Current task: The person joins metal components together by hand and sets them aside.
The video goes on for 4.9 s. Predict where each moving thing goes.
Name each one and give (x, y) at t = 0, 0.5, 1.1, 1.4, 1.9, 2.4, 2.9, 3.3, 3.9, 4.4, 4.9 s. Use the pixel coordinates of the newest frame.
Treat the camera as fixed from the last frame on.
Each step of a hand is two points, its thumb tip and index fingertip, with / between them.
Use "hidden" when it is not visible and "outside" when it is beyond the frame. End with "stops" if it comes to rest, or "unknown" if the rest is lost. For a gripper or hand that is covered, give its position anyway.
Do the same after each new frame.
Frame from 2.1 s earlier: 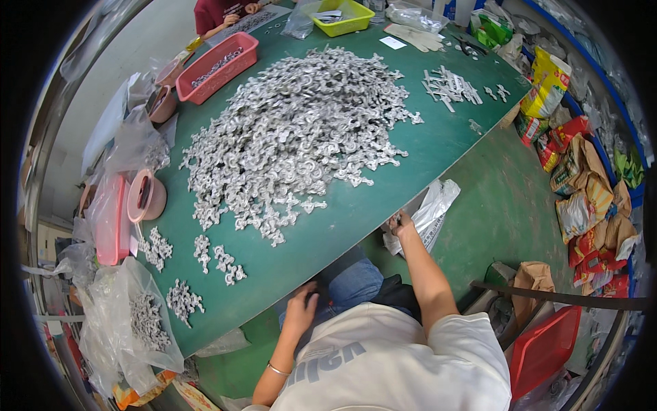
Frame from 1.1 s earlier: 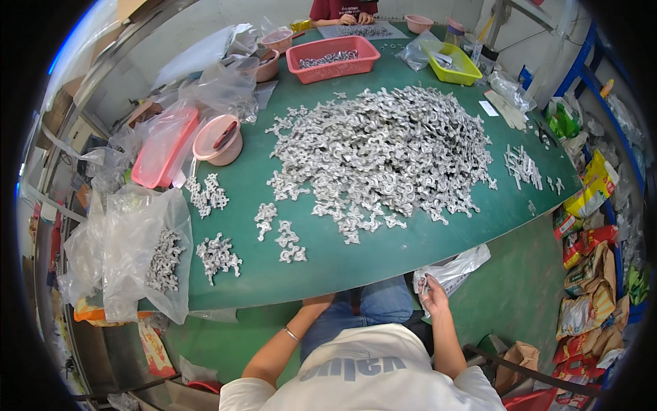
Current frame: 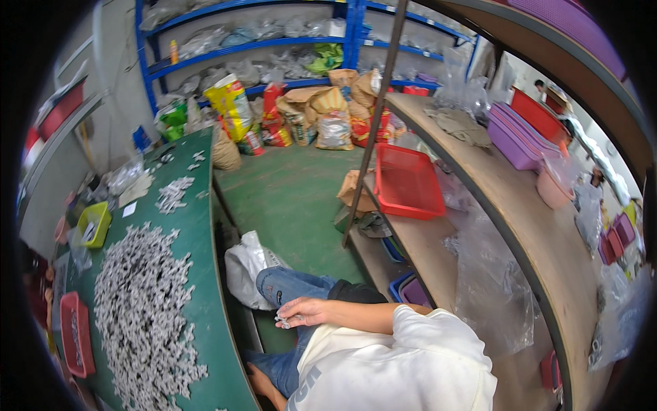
grey cast metal part: (281, 322) (286, 272) (277, 118) (269, 67) (283, 44) (295, 33) (289, 31) (259, 43) (266, 43) (279, 41) (277, 47)
grey cast metal part: hidden hidden (285, 115) (284, 62) (288, 42) (287, 38) (285, 34) (284, 32) (283, 33) (293, 34) (288, 44)
left hand: (248, 363)/(239, 373) (251, 353)/(234, 353) (270, 131)/(261, 118) (265, 73)/(259, 64) (283, 49)/(275, 41) (301, 36)/(290, 31) (293, 35)/(283, 31) (263, 45)/(257, 44) (272, 46)/(263, 43) (284, 43)/(275, 40) (284, 50)/(274, 48)
right hand: (281, 315)/(279, 315) (289, 265)/(287, 264) (278, 117)/(278, 116) (279, 64)/(273, 66) (291, 39)/(284, 44) (300, 28)/(291, 34) (296, 25)/(287, 30) (288, 31)/(278, 31) (288, 30)/(278, 33) (296, 33)/(289, 34) (290, 43)/(281, 43)

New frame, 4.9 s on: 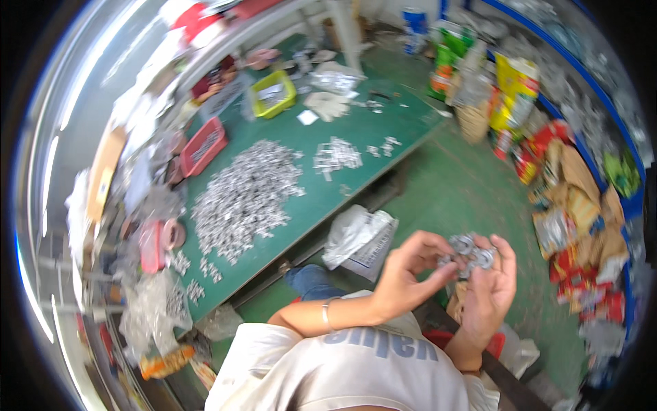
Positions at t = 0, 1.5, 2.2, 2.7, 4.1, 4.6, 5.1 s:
grey cast metal part: (459, 247) hidden hidden hidden (599, 231) (632, 241) hidden
grey cast metal part: (480, 259) (368, 262) (336, 260) (354, 266) hidden hidden hidden
left hand: (448, 268)/(447, 248) (249, 198)/(246, 194) (275, 165)/(274, 162) (338, 199)/(340, 194) (593, 224)/(601, 221) (629, 236)/(636, 237) unknown
right hand: (477, 267)/(492, 234) (372, 251)/(368, 247) (343, 253)/(343, 249) (364, 259)/(365, 255) (602, 240)/(602, 233) (632, 252)/(632, 245) unknown

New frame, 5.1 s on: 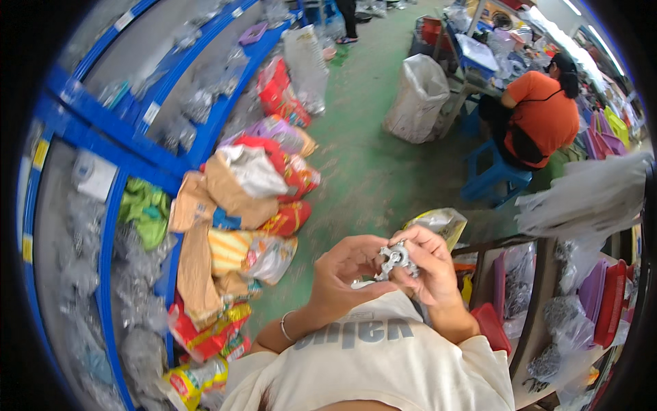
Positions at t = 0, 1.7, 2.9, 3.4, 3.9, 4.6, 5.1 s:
grey cast metal part: (395, 259) (507, 53) (516, 92) (518, 93) (518, 93) (518, 95) (512, 95)
left hand: (390, 288)/(381, 239) (505, 53)/(505, 51) (516, 90)/(516, 92) (517, 90)/(517, 91) (518, 91)/(518, 92) (517, 93)/(517, 95) (512, 95)/(511, 93)
right hand: (411, 244)/(395, 243) (510, 54)/(506, 55) (489, 76)/(487, 77) stops

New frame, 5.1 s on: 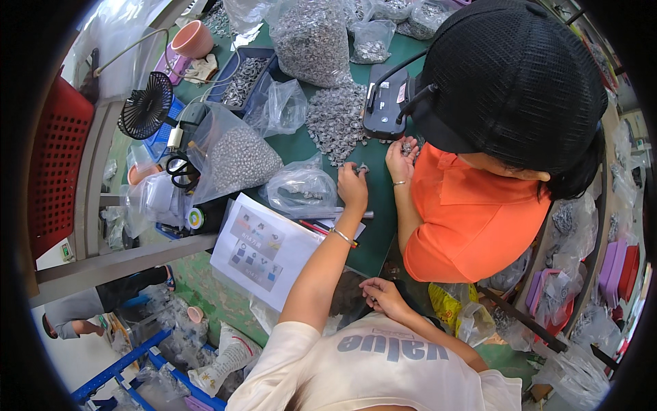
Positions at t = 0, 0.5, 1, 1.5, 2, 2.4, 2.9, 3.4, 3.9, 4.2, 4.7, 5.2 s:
grey cast metal part: (361, 170) (362, 171) (392, 298) (387, 326) (380, 329) (366, 290) (359, 235) (357, 177) (360, 167) stops
left hand: (361, 171)/(354, 168) (365, 177)/(358, 167) (377, 307)/(380, 281) (377, 335)/(382, 312) (379, 337)/(373, 309) (364, 306)/(350, 273) (357, 244)/(345, 222) (355, 179)/(349, 166) (358, 167)/(355, 157) stops

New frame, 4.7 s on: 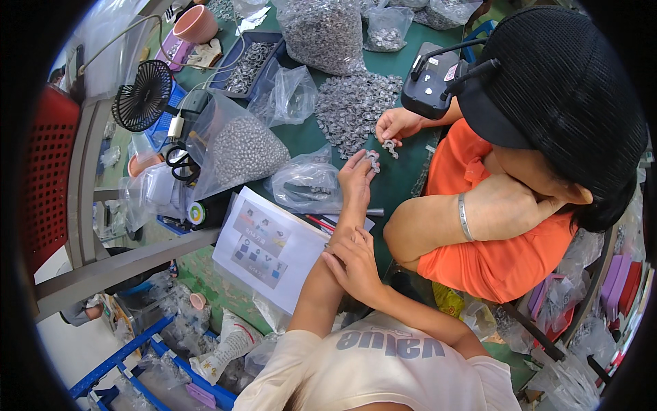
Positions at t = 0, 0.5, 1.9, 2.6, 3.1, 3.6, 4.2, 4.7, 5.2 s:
grey cast metal part: (373, 159) (373, 159) (454, 380) (488, 409) (519, 389) (557, 336) hidden hidden hidden
white woven sack: hidden hidden hidden (548, 299) (548, 299) (548, 299) (550, 297) (561, 301) (581, 304)
left hand: (369, 160)/(365, 151) (366, 158)/(364, 150) (444, 381)/(462, 376) (493, 410)/(493, 407) (528, 372)/(527, 370) (515, 349)/(513, 351) (541, 330)/(539, 333) (558, 310)/(556, 312) (583, 273)/(580, 274)
right hand: (327, 257)/(331, 254) (328, 256)/(331, 253) (467, 373)/(462, 367) (491, 406)/(493, 403) (523, 388)/(523, 386) (560, 335)/(559, 333) (554, 300)/(551, 300) (555, 317)/(553, 318) (573, 321)/(566, 320)

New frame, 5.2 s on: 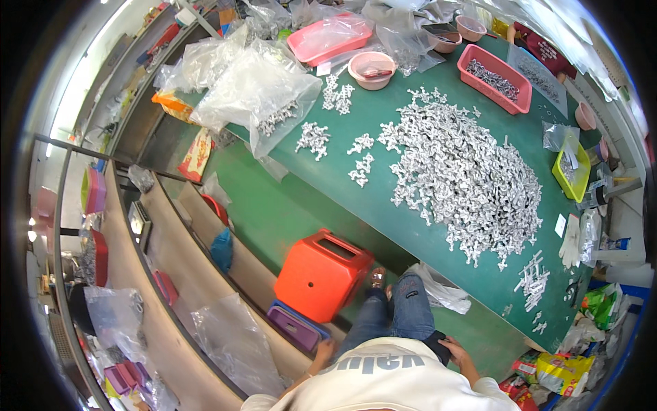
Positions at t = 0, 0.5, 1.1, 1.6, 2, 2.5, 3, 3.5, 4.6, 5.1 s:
small cluster of grey metal parts: (361, 170) (361, 170) (371, 170) stops
left hand: (333, 339)/(336, 342) (346, 221)/(342, 210) (357, 182)/(362, 167) (330, 158)/(312, 126) (329, 149)/(320, 123) (329, 148)/(325, 128) (312, 133)/(307, 123) (309, 127)/(309, 121) (304, 163)/(302, 151) (309, 161)/(307, 152)
right hand: (440, 341)/(439, 339) (439, 325)/(439, 320) (412, 303)/(411, 301) (375, 285)/(375, 287) (374, 285)/(377, 285) (333, 177)/(335, 163) (332, 141)/(336, 134) (319, 130)/(325, 129) (313, 153)/(317, 145) (316, 154)/(321, 150)

